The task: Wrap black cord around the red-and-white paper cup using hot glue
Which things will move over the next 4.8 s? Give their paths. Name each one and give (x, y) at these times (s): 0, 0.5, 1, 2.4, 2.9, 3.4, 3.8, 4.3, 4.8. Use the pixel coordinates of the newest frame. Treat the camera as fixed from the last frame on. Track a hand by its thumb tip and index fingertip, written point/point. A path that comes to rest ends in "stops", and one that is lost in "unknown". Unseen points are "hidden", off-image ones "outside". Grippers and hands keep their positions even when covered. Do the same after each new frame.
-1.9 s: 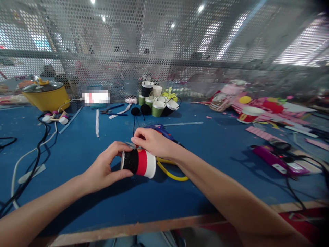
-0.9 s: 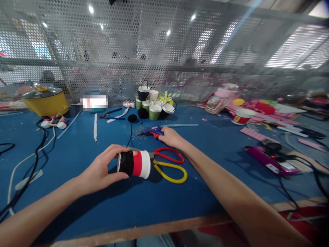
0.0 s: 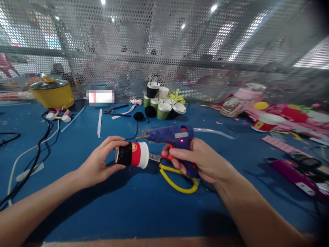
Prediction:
blue hot glue gun: (175, 139) (169, 153) (167, 157) (169, 152) (170, 153) (170, 154) (170, 158) (171, 157) (166, 145)
left hand: (124, 162)/(129, 145) (125, 161)/(126, 142) (124, 161)/(128, 143) (123, 160)/(131, 151) (122, 161)/(131, 154) (124, 163)/(130, 148) (125, 164)/(128, 144) (125, 163)/(128, 145) (123, 163)/(131, 154)
right hand: (166, 150)/(166, 155) (164, 161)/(164, 169) (165, 161)/(159, 167) (171, 155)/(163, 161) (169, 155)/(164, 161) (169, 158)/(162, 162) (169, 162)/(168, 169) (167, 162)/(165, 166) (164, 151)/(170, 164)

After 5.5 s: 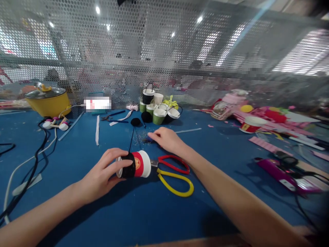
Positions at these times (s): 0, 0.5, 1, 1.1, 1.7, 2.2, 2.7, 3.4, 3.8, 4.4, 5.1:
red-and-white paper cup: (135, 165) (134, 167) (139, 177) (139, 177) (141, 177) (141, 178) (137, 172) (138, 173) (138, 174) (136, 166) (130, 160)
blue hot glue gun: (152, 139) hidden hidden hidden (163, 143) (163, 143) (163, 143) (163, 143) (161, 139) (160, 137) (167, 158)
ball of black cord: (136, 122) (135, 123) (136, 124) (136, 124) (136, 124) (136, 126) (136, 125) (135, 128) stops
left hand: (122, 170)/(131, 163) (126, 178)/(129, 154) (130, 190)/(134, 164) (130, 190)/(135, 164) (130, 192)/(134, 169) (123, 181)/(136, 178) (131, 180)/(128, 156) (129, 182)/(133, 160) (130, 182)/(135, 162) (127, 175)/(131, 157) (125, 168)/(126, 151)
right hand: (146, 134)/(151, 143) (135, 135)/(139, 140) (134, 138)/(138, 146) (134, 137)/(138, 145) (131, 147)/(137, 153) (129, 154)/(138, 159) (131, 150)/(137, 156) (127, 143)/(133, 149) (138, 129)/(141, 137) (166, 143)/(164, 137) (161, 163)/(163, 171)

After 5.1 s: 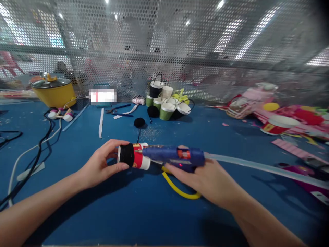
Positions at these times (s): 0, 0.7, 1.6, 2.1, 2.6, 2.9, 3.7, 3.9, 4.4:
blue hot glue gun: (176, 156) (174, 162) (176, 160) (176, 158) (175, 158) (175, 163) (175, 164) (176, 161) (172, 152)
left hand: (127, 164)/(129, 145) (127, 164)/(131, 145) (125, 165)/(131, 152) (126, 166)/(132, 154) (126, 167)/(132, 152) (128, 167)/(131, 147) (128, 167)/(130, 147) (128, 168)/(131, 147) (127, 170)/(133, 156)
right hand: (169, 161)/(170, 170) (170, 165)/(173, 173) (173, 162)/(166, 169) (175, 161)/(168, 168) (174, 161)/(169, 169) (174, 165)/(166, 170) (174, 166)/(166, 172) (173, 163)/(167, 170) (169, 157)/(166, 164)

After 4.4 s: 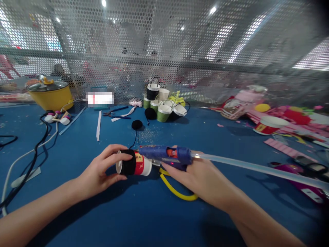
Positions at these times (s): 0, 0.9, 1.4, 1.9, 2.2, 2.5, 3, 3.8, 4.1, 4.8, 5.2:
red-and-white paper cup: (135, 163) (135, 163) (135, 165) (140, 175) (141, 176) (141, 177) (139, 175) (141, 180) (140, 177) (136, 168) (134, 164)
blue hot glue gun: (168, 154) hidden hidden (172, 142) (172, 142) (172, 142) (172, 142) (172, 142) (172, 142) (165, 139) (170, 135)
ball of black cord: (137, 125) (137, 125) (137, 127) (139, 128) (140, 130) (140, 130) (140, 130) (143, 129) (142, 130) (149, 124) (149, 124)
left hand: (125, 173)/(131, 159) (124, 172)/(131, 160) (127, 176)/(128, 150) (130, 188)/(135, 162) (128, 189)/(135, 167) (126, 185)/(137, 174) (133, 188)/(134, 157) (132, 191)/(139, 163) (132, 188)/(137, 163) (128, 178)/(131, 155) (125, 173)/(129, 153)
right hand: (165, 159)/(163, 166) (143, 133)/(146, 146) (136, 131)/(138, 137) (134, 136)/(138, 143) (132, 144)/(137, 151) (132, 151)/(138, 157) (136, 149)/(140, 156) (122, 143)/(126, 146) (140, 116)/(141, 126) (166, 142)/(168, 139) (176, 144)/(176, 134)

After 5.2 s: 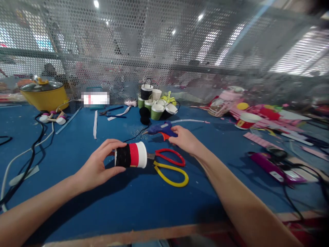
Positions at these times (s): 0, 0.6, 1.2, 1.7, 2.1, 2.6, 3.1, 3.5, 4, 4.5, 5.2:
red-and-white paper cup: (131, 155) (127, 150) (127, 150) (126, 150) (127, 150) (127, 150) (129, 153) (129, 154) (131, 156) (128, 151) (128, 152)
blue hot glue gun: (162, 130) (161, 131) (162, 148) (160, 152) (160, 153) (161, 153) (162, 149) (162, 150) (161, 149) (162, 154) (162, 155)
left hand: (122, 164)/(126, 146) (119, 158)/(124, 143) (121, 159)/(124, 142) (121, 159)/(125, 142) (121, 159)/(125, 144) (120, 159)/(124, 144) (119, 159)/(126, 148) (118, 158)/(126, 150) (119, 159)/(129, 152) (122, 161)/(125, 143) (123, 163)/(125, 143)
right hand: (168, 138)/(168, 130) (166, 146)/(166, 144) (157, 157)/(158, 162) (156, 158)/(161, 162) (158, 158)/(162, 163) (159, 158)/(162, 163) (159, 154)/(163, 159) (160, 155)/(163, 161) (160, 153)/(163, 159) (160, 158)/(164, 165) (161, 158)/(163, 165)

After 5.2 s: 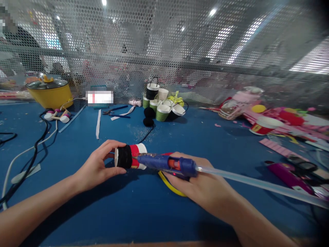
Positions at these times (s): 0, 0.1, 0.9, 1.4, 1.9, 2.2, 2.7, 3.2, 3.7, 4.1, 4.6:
red-and-white paper cup: (131, 156) (131, 157) (135, 161) (133, 157) (137, 164) (138, 169) (140, 173) (141, 174) (140, 174) (138, 174) (143, 182)
blue hot glue gun: (169, 164) (170, 162) (167, 154) (177, 129) (180, 144) stops
left hand: (125, 168)/(127, 147) (125, 168)/(128, 147) (122, 166)/(132, 158) (123, 166)/(128, 150) (123, 170)/(132, 158) (126, 177)/(134, 159) (129, 185)/(135, 159) (125, 178)/(135, 167) (129, 190)/(133, 155) (134, 178)/(132, 160) (135, 190)/(143, 161)
right hand: (167, 166)/(169, 174) (168, 166)/(170, 174) (164, 159)/(164, 165) (174, 133)/(179, 143) (144, 135)/(142, 152) (128, 143)/(134, 146) (134, 137)/(142, 143) (133, 148)/(140, 154) (136, 149)/(143, 155) (136, 153)/(141, 159) (135, 137)/(138, 142)

